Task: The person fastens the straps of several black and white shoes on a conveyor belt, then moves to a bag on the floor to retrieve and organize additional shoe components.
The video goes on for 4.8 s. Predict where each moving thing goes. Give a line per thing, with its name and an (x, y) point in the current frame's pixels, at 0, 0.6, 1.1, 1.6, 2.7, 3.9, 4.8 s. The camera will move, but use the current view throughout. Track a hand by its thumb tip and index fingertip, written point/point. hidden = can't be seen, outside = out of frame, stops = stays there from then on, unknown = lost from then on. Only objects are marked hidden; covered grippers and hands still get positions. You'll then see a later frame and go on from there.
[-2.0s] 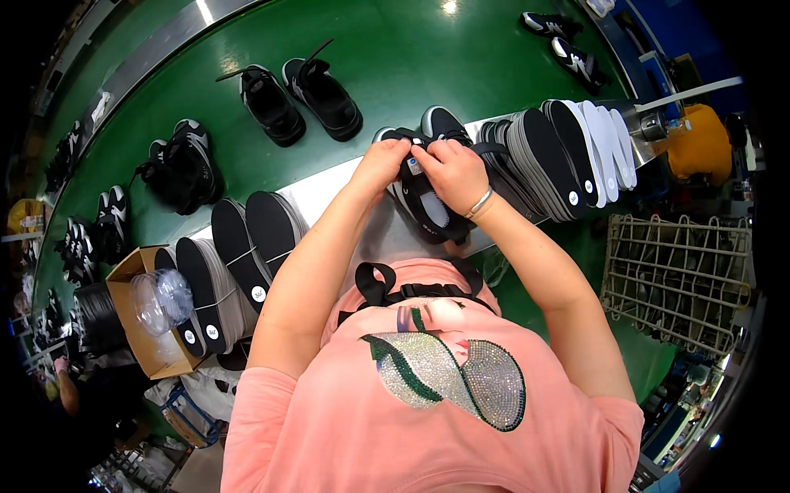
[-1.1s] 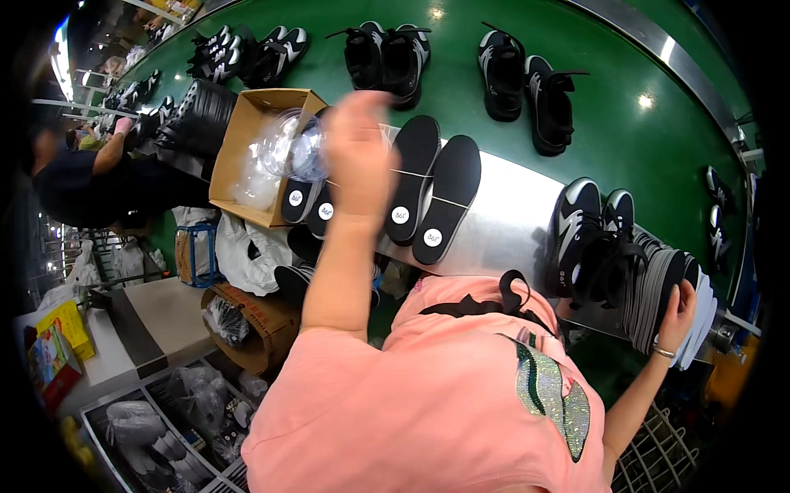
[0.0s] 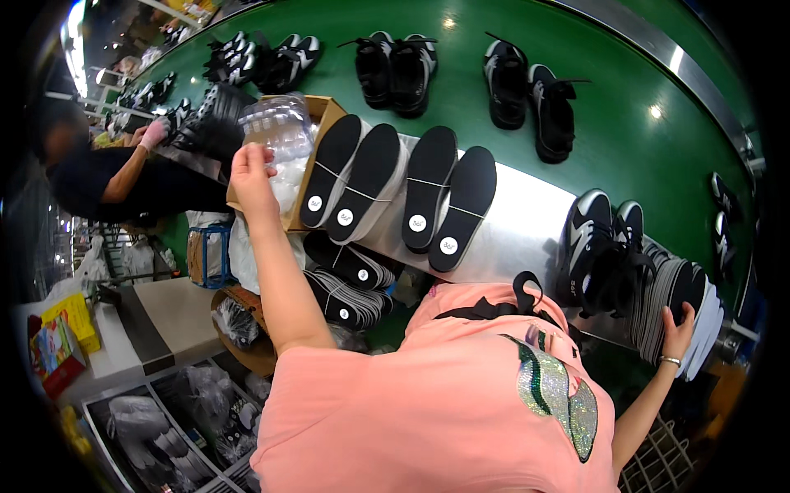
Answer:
black and white strap shoe: (588, 249) (588, 249) (594, 235) (588, 244) (582, 244) (554, 201) (554, 201)
black and white strap shoe: (627, 256) (627, 256) (627, 256) (627, 256) (627, 256) (618, 259) (603, 263)
single black insole: (679, 302) (630, 285) (605, 253) (598, 260) (587, 262) (552, 217) (552, 217)
single black insole: (686, 313) (686, 313) (686, 313) (686, 313) (686, 313) (688, 303) (607, 277)
clear plastic container: (276, 126) (337, 148) stops
left hand: (254, 148)/(263, 149) (569, 242)/(573, 216) (606, 233)/(598, 230) (601, 230)/(599, 227) (603, 223)/(593, 219) (613, 285)/(641, 240) (618, 257)/(612, 249)
right hand: (670, 310)/(685, 303) (627, 318)/(630, 318) (577, 275)/(584, 271) (581, 287)/(581, 283) (571, 302)/(573, 295) (682, 312)/(693, 314) (603, 299)/(606, 301)

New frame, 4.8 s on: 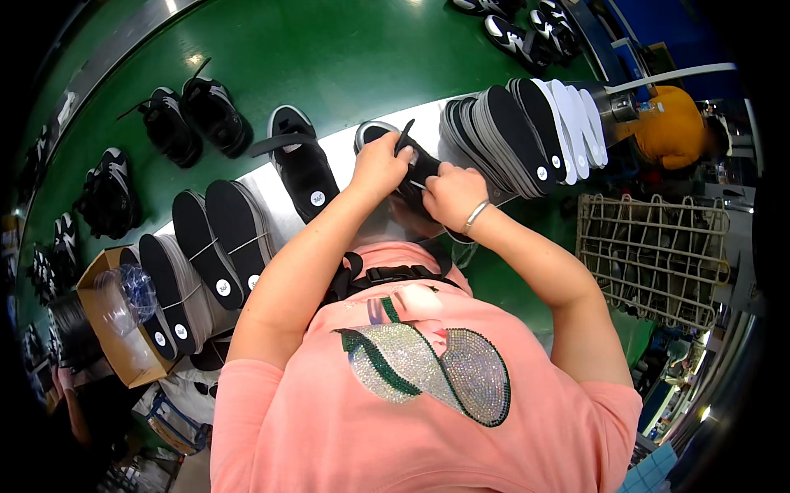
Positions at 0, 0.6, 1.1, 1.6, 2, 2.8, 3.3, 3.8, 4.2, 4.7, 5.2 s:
black and white strap shoe: (302, 164) (302, 164) (302, 164) (302, 164) (302, 164) (302, 164) (302, 164) (323, 158) (228, 80) (244, 84) (244, 84)
black and white strap shoe: (405, 166) (412, 172) (413, 172) (418, 173) (417, 177) (396, 195) (409, 170) (388, 156) (294, 78) stops
single black insole: (423, 173) (423, 182) (423, 184) (431, 192) (432, 199) hidden hidden hidden (303, 91) hidden hidden
left hand: (413, 150)/(403, 147) (416, 151)/(409, 145) (414, 149)/(408, 143) (417, 149)/(410, 144) (419, 155)/(414, 151) (388, 185)/(387, 180) (149, 268)/(131, 265) (391, 185)/(358, 139) (281, 93)/(263, 62) (363, 198)/(351, 163) (349, 191)/(340, 169)
right hand: (433, 196)/(440, 192) (431, 194)/(431, 194) (442, 203)/(436, 196) (449, 227)/(448, 215) (425, 171)/(423, 179) (442, 196)/(436, 199) (439, 221)/(442, 206) (397, 219)/(393, 201) (366, 213)/(358, 180) (439, 246)/(433, 238) (475, 298)/(472, 298)

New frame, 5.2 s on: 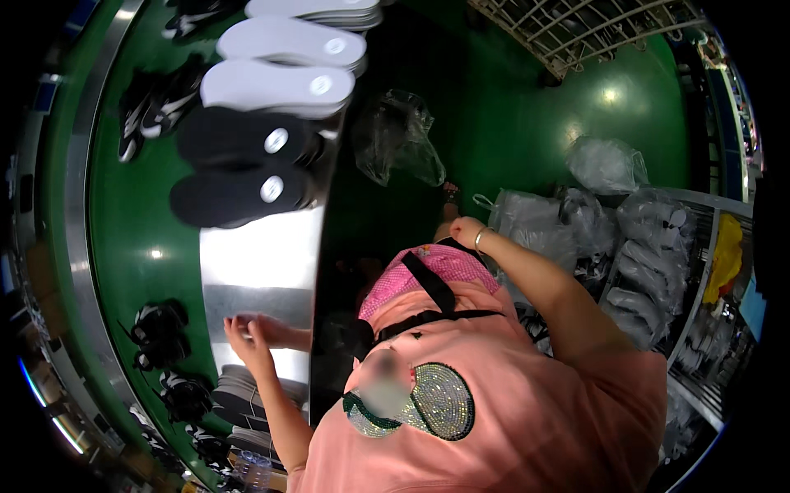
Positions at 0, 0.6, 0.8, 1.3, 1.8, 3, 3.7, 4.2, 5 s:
pair of black and white shoes: (158, 105) hidden hidden hidden hidden hidden (143, 144) (147, 154) (177, 317)
clear plastic bag: (397, 138) (397, 138) (397, 138) (397, 124) (391, 119) (411, 137) stops
stack of black insoles: hidden hidden hidden hidden (394, 113) (465, 166) (512, 139) (495, 136) (474, 112)
left hand: (252, 326)/(235, 320) (412, 199)/(409, 202) (404, 186)/(401, 186) (389, 127)/(382, 110) (388, 102)/(373, 86) (465, 160)/(452, 162) (144, 139)/(130, 141) (139, 143)/(138, 137) (185, 334)/(183, 323)
right hand: (452, 236)/(450, 237) (446, 183)/(443, 185) (417, 179)/(414, 177) (405, 123)/(403, 113) (402, 121)/(405, 105) (487, 142)/(466, 141) (526, 144)/(504, 140) (501, 147)/(485, 127) (482, 110)/(462, 106)

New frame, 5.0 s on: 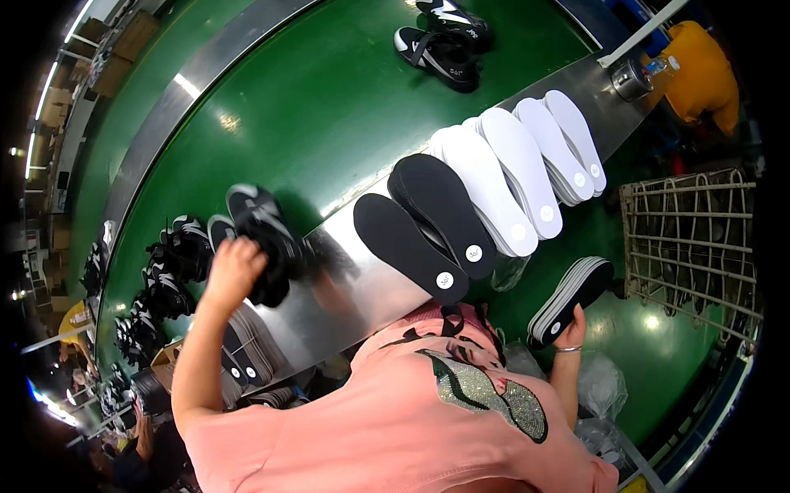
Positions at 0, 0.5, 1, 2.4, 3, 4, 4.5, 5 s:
pair of black and white shoes: (259, 244) (273, 270) (273, 270) hidden hidden hidden hidden hidden
pair of black and white shoes: (444, 43) (444, 43) (434, 40) (485, 69) (565, 174) hidden hidden hidden
clear plastic bag: (510, 271) (510, 271) (510, 271) (510, 271) (510, 271) (510, 271) (516, 248) (514, 245)
stack of black insoles: (570, 302) (569, 322) (545, 383) (537, 361) (573, 302) (528, 264) (470, 234) (511, 244)
left hand: (256, 265)/(262, 256) (350, 128)/(348, 126) (471, 50)/(455, 30) (504, 69)/(519, 51) (579, 208)/(586, 182) (501, 256)/(498, 257) (439, 222)/(435, 219) (469, 218)/(462, 207)
right hand: (576, 307)/(567, 291) (575, 326)/(570, 310) (549, 385)/(548, 372) (541, 364)/(539, 348) (561, 311)/(560, 289) (515, 257)/(501, 253) (530, 222)/(530, 219) (531, 231)/(538, 229)

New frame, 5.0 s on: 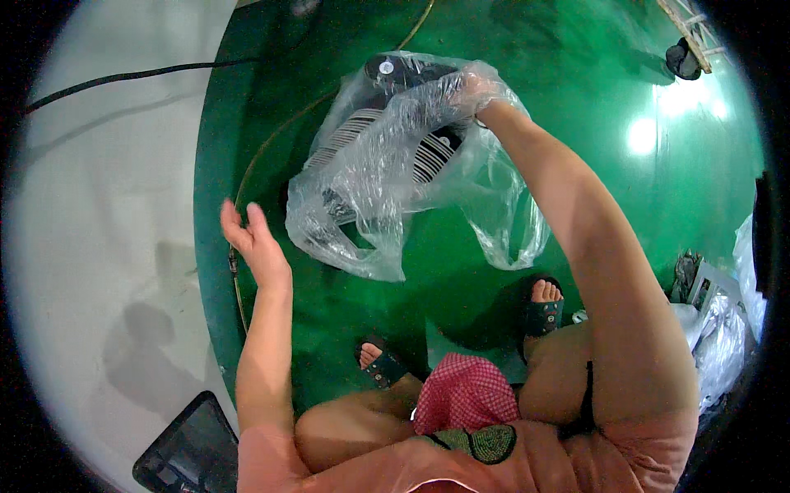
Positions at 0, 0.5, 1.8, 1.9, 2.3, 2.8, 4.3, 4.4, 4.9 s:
clear plastic bag: (413, 166) (419, 140) (451, 161) (447, 162) (423, 171) (432, 159) (437, 169) stops
stack of black insoles: (417, 76) (422, 96) (467, 179) (485, 208) (238, 249) (299, 212) (310, 219) stops
left hand: (268, 219)/(251, 209) (400, 147)/(369, 104) (455, 189)/(446, 103) (478, 229)/(473, 132) (244, 238)/(279, 193) (283, 202)/(301, 192) (375, 174)/(379, 171) (383, 174)/(385, 171) (395, 154)/(382, 152)
right hand: (440, 102)/(453, 86) (445, 109)/(445, 103) (513, 194)/(476, 131) (535, 212)/(481, 155) (461, 181)/(452, 160) (426, 137)/(439, 120) (407, 170)/(420, 135) (423, 171)/(436, 132) (427, 173)/(441, 127)

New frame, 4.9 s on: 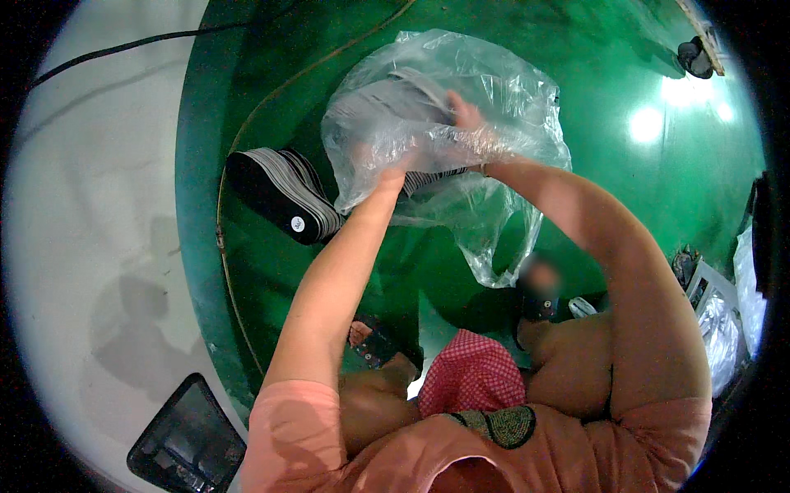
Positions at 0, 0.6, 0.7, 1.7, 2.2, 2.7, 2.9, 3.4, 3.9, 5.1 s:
clear plastic bag: (449, 142) (448, 145) (447, 146) (438, 141) (492, 147) (478, 142) (473, 141) (476, 148) (474, 130) (472, 154)
stack of black insoles: (302, 200) (302, 200) (302, 200) (302, 200) (302, 200) (302, 200) (302, 200) (302, 200) (302, 200) (319, 202)
stack of black insoles: (276, 195) (276, 195) (276, 195) (276, 195) (276, 195) (276, 195) (276, 195) (276, 195) (276, 195) (300, 190)
stack of black insoles: (413, 150) (406, 151) (400, 153) (512, 223) (333, 132) (342, 143) (342, 143) (342, 143) (342, 143) (354, 154)
stack of black insoles: (417, 96) (424, 98) (429, 95) (444, 108) (444, 108) (444, 108) (444, 108) (445, 128) (450, 136) (331, 136)
left hand: (395, 122)/(380, 120) (402, 122)/(370, 116) (403, 133)/(372, 122) (380, 172)/(337, 122) (468, 226)/(467, 205) (435, 196)/(438, 185) (392, 161)/(406, 166) (414, 147)/(419, 146) (417, 153)/(406, 137) (286, 199)/(313, 175)
right hand: (432, 146)/(450, 95) (462, 134)/(478, 92) (467, 129)/(471, 92) (582, 184)/(520, 177) (358, 139)/(352, 141) (382, 226)/(381, 209) (471, 198)/(471, 191) (457, 144)/(462, 138) (479, 152)/(475, 121) (348, 148)/(361, 132)

